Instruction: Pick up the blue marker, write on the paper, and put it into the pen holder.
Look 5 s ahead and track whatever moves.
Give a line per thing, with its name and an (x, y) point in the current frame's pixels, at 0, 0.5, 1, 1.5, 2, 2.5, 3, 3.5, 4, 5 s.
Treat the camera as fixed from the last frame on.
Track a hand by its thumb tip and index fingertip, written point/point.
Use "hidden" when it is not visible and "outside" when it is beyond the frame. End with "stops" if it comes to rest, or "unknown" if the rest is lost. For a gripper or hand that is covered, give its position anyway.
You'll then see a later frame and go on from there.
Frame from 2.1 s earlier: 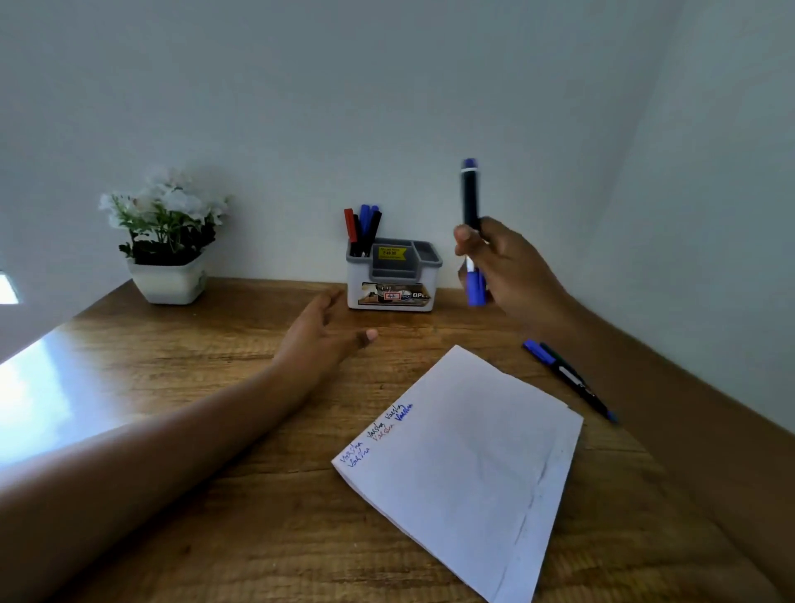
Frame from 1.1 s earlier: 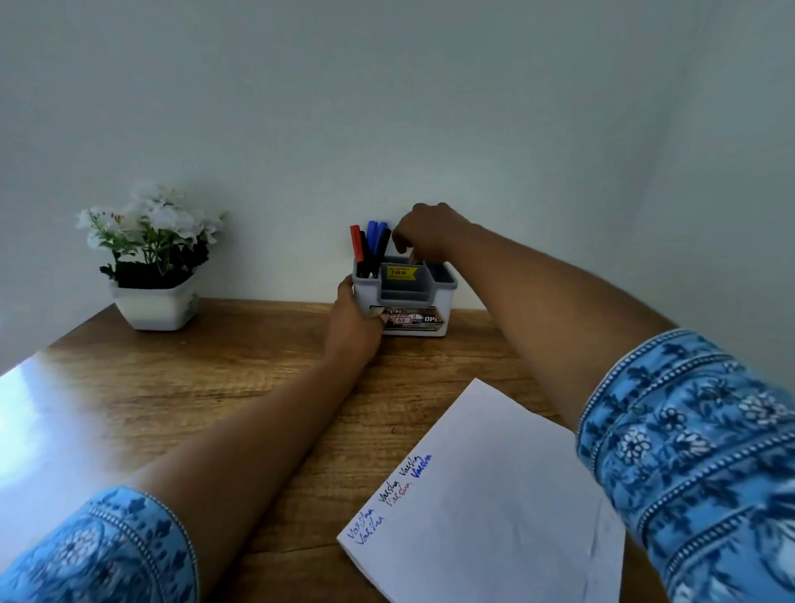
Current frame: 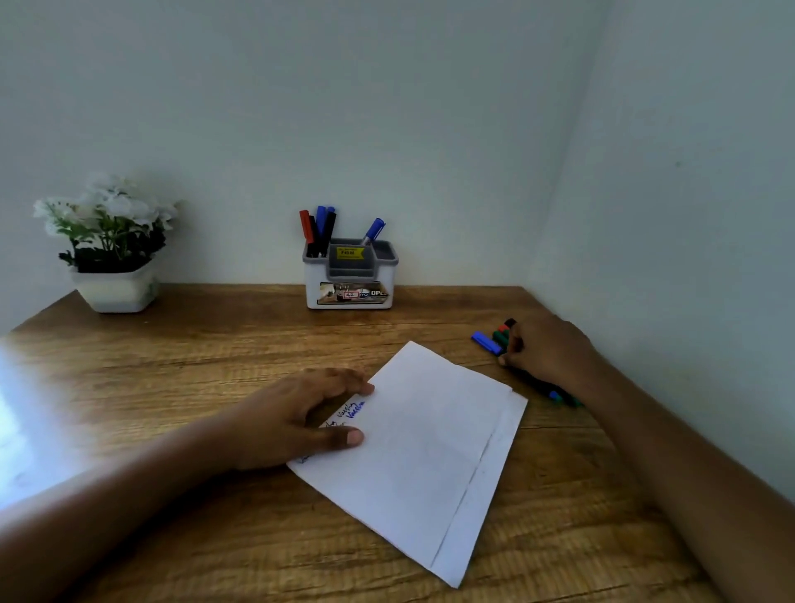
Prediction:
blue marker with slim black barrel: (524, 373) (421, 369) (420, 366) (432, 355) (474, 304) (408, 333) (416, 349) stops
blue marker cap: (486, 342) (376, 375) (369, 370) (376, 364) (356, 407) (359, 450) stops
left hand: (370, 435)/(385, 384) (365, 391)/(373, 335) (354, 373)/(358, 358) (367, 372)/(365, 354) (345, 399)/(363, 378) (343, 451)/(366, 433) stops
right hand: (497, 358)/(511, 355) (409, 376)/(409, 370) (402, 368)/(402, 375) (419, 359)/(418, 357) (467, 297)/(445, 279) (375, 345)/(363, 347) (376, 377)/(378, 377) (377, 374)/(385, 374) stops

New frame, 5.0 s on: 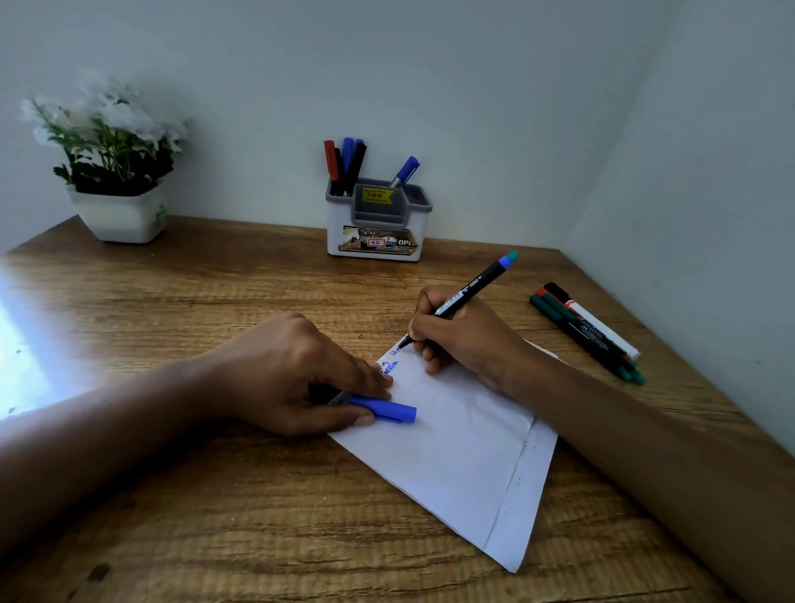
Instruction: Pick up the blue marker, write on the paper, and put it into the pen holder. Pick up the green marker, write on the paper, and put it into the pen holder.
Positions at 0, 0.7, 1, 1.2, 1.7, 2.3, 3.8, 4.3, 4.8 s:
blue marker with slim black barrel: (458, 300) (462, 298) (464, 294) (464, 295) (491, 277) (480, 260) (495, 208) (463, 147) (459, 153)
blue marker cap: (384, 409) (384, 409) (384, 409) (384, 409) (385, 357) (364, 291) (436, 251) (434, 209) (433, 182)
left hand: (370, 413)/(391, 395) (369, 413)/(386, 395) (370, 414)/(389, 396) (370, 414)/(389, 394) (376, 363)/(390, 340) (362, 304)/(369, 297) (347, 271)/(362, 270) (361, 225)/(305, 185) (361, 220)/(336, 193)
right hand: (407, 326)/(420, 331) (409, 324)/(422, 330) (411, 320)/(423, 326) (410, 319)/(422, 326) (423, 287)/(426, 280) (429, 268)/(422, 268) (441, 224)/(433, 238) (482, 151)/(478, 147) (469, 149)/(475, 151)

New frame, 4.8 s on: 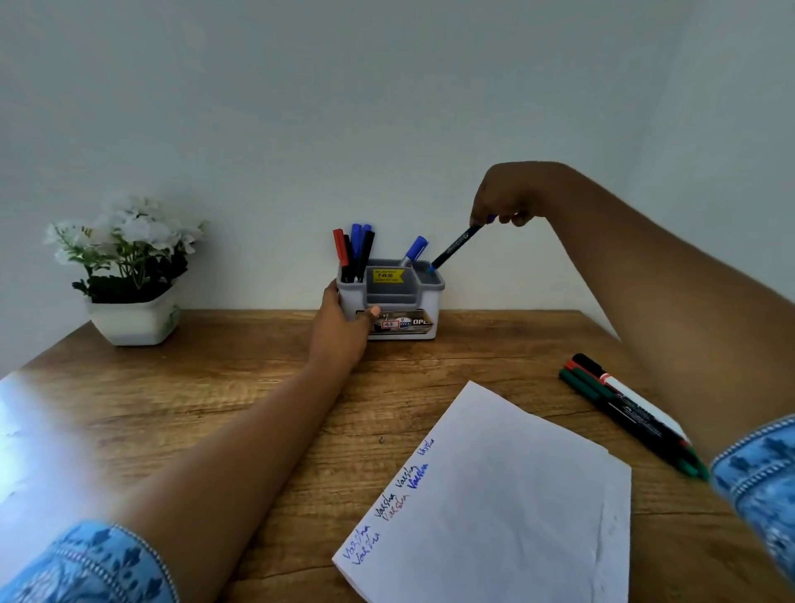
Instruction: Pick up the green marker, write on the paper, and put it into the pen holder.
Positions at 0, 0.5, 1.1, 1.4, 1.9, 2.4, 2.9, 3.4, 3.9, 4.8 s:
blue marker with slim black barrel: (468, 235) (432, 259) (440, 283) stops
blue marker cap: (443, 270) (441, 245) (442, 278) stops
green marker with black barrel: (627, 423) (629, 423) (632, 423) (613, 420) (520, 423) (523, 440) (563, 376) (547, 400) (506, 411) (506, 408)
green marker cap: (578, 383) (578, 383) (579, 384) (547, 376) (445, 409) (443, 416) (400, 389) (419, 539) stops
left hand: (374, 303)/(347, 278) (375, 304)/(347, 279) (391, 369)/(368, 331) (419, 419)/(413, 357) (452, 420)/(446, 430) (459, 431)/(453, 424) (400, 403)/(396, 386) (409, 541)/(430, 512) (404, 544)/(426, 514) (406, 546)/(426, 517)
right hand: (476, 226)/(483, 226) (451, 237)/(457, 217) (591, 396)/(607, 388) (569, 401)/(581, 395) (482, 419)/(475, 405) (466, 424)/(468, 420) (522, 359)/(511, 340) (465, 388)/(469, 407) (450, 435)/(452, 438) (450, 429)/(455, 435)

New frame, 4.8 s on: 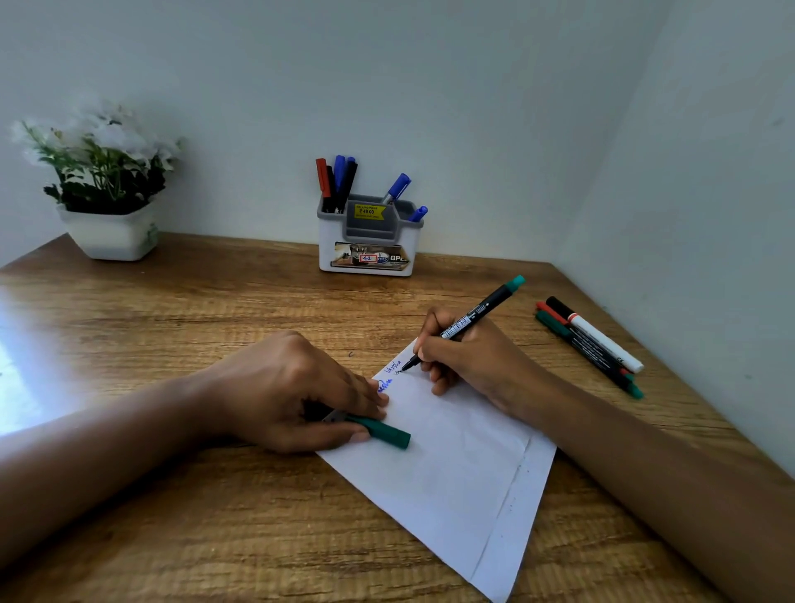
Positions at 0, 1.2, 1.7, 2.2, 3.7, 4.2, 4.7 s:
green marker with black barrel: (463, 323) (467, 318) (497, 308) (494, 289) (492, 237) (445, 176) (416, 195)
green marker cap: (381, 431) (381, 432) (384, 421) (370, 324) (432, 281) hidden hidden
left hand: (365, 431)/(385, 412) (368, 430)/(387, 409) (371, 415)/(386, 397) (359, 338)/(370, 333) (354, 301)/(370, 285) (353, 245)/(294, 199) (348, 242)/(324, 212)
right hand: (414, 347)/(417, 350) (418, 339)/(425, 345) (441, 313)/(443, 313) (454, 295)/(431, 298) (452, 244)/(447, 250) (438, 173)/(461, 175) (422, 190)/(424, 185)

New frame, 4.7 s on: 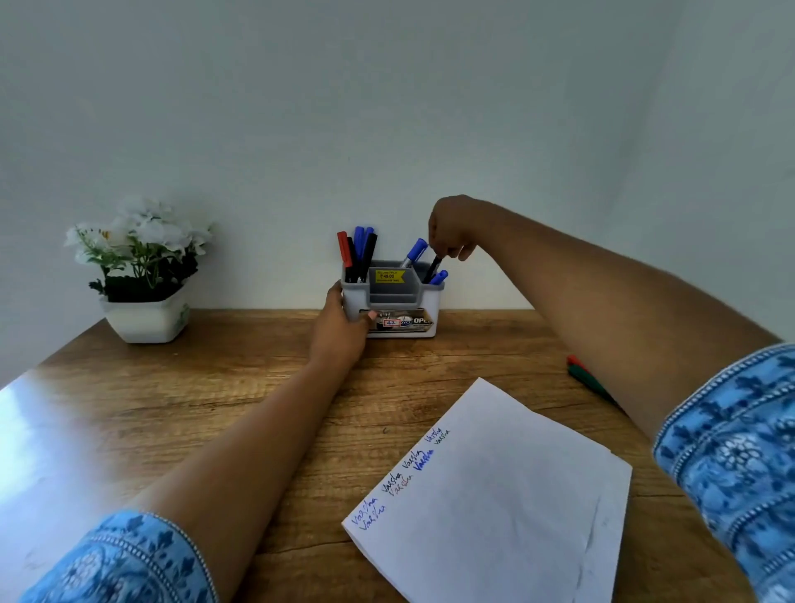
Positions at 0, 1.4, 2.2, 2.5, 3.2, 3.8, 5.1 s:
green marker with black barrel: (436, 261) (450, 275) stops
green marker with black barrel: hidden (535, 405) (494, 416) (551, 369) (518, 393) (510, 390) (514, 383)
green marker cap: (585, 378) (483, 377) (437, 407) (418, 376) (459, 519) stops
left hand: (372, 308)/(346, 281) (440, 414)/(442, 360) (427, 414)/(438, 393) (414, 387)/(421, 371) (440, 506)/(470, 486) (442, 504)/(471, 480) (441, 502)/(471, 479)
right hand: (440, 253)/(441, 248) (501, 396)/(517, 390) (456, 409)/(444, 389) (514, 352)/(507, 342) (462, 408)/(461, 402) (458, 416)/(462, 415) (460, 404)/(469, 410)

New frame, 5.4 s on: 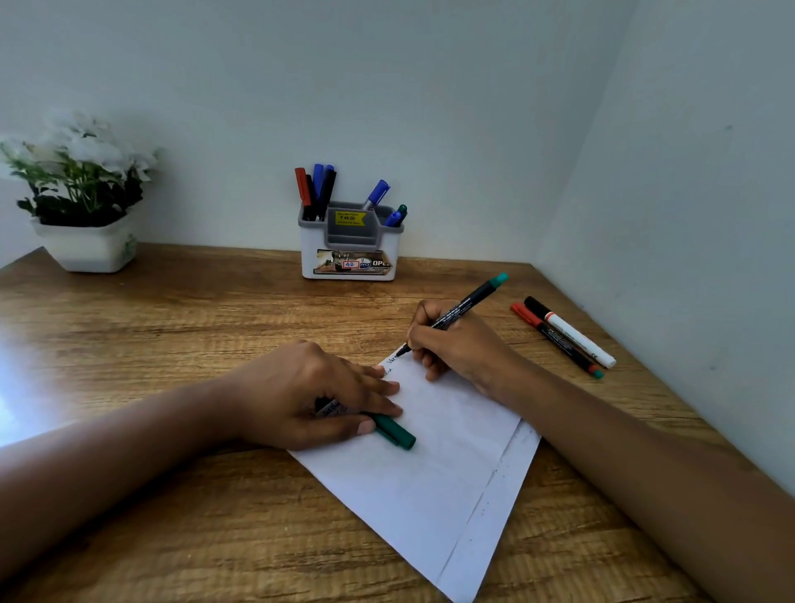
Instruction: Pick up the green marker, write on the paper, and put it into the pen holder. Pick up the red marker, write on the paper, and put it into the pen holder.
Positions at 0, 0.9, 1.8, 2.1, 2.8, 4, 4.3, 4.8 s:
green marker with black barrel: (452, 315) (455, 312) (482, 283) (473, 282) (441, 295) (508, 194) (450, 184) (403, 184)
green marker cap: (393, 430) (392, 431) (363, 325) (358, 314) (361, 324) (474, 242) hidden hidden
left hand: (373, 418)/(403, 399) (373, 418)/(403, 401) (357, 336)/(364, 318) (345, 328)/(358, 310) (348, 330)/(364, 317) (324, 295)/(317, 266) (331, 268)/(289, 226) (336, 247)/(308, 218)
right hand: (404, 336)/(410, 340) (408, 333)/(414, 338) (421, 297)/(427, 291) (433, 286)/(417, 290) (409, 295)/(413, 295) (492, 184)/(476, 209) (455, 178)/(455, 193) (403, 165)/(417, 157)

